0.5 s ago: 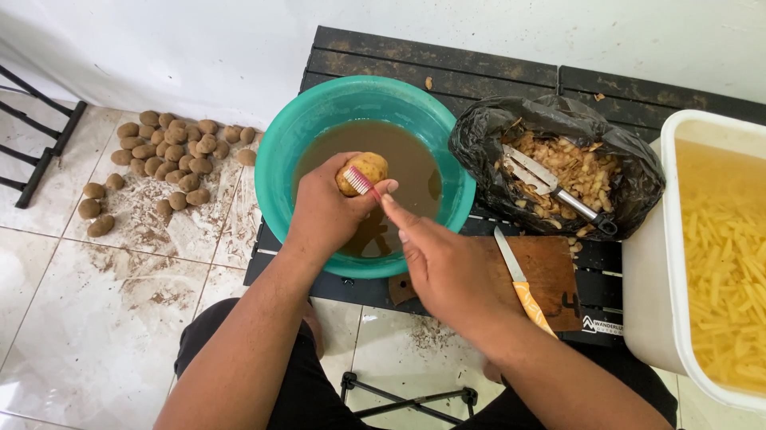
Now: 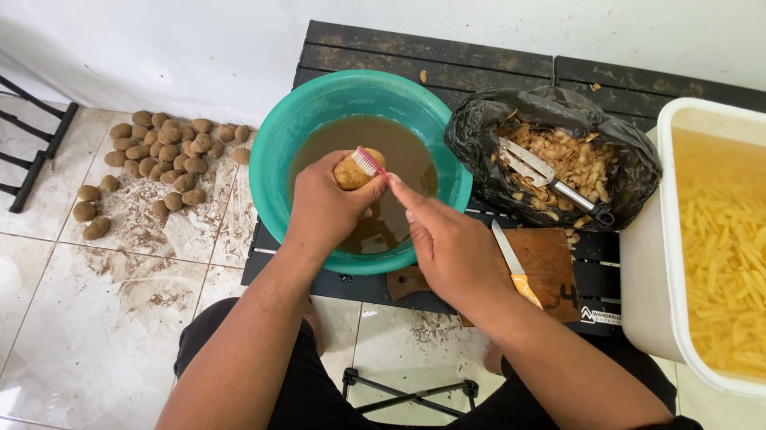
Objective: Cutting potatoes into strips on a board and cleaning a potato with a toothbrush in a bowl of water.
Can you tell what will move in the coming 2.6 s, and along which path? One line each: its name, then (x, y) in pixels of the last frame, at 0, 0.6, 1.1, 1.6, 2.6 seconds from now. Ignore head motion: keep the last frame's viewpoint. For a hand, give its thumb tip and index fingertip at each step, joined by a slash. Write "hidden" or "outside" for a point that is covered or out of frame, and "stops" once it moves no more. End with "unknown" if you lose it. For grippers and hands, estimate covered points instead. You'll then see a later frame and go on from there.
yellow-brown potato: (359, 170) (357, 169) (360, 169) (362, 170) (339, 154)
pink toothbrush: (384, 176) (382, 173) (397, 166) (393, 167) (399, 192)
left hand: (393, 179)/(365, 154) (391, 179)/(362, 156) (402, 183)/(367, 146) (404, 187)/(370, 142) (356, 172)/(338, 120)
right hand: (411, 215)/(384, 178) (414, 217)/(387, 179) (422, 209)/(399, 169) (421, 208)/(396, 169) (414, 203)/(417, 213)

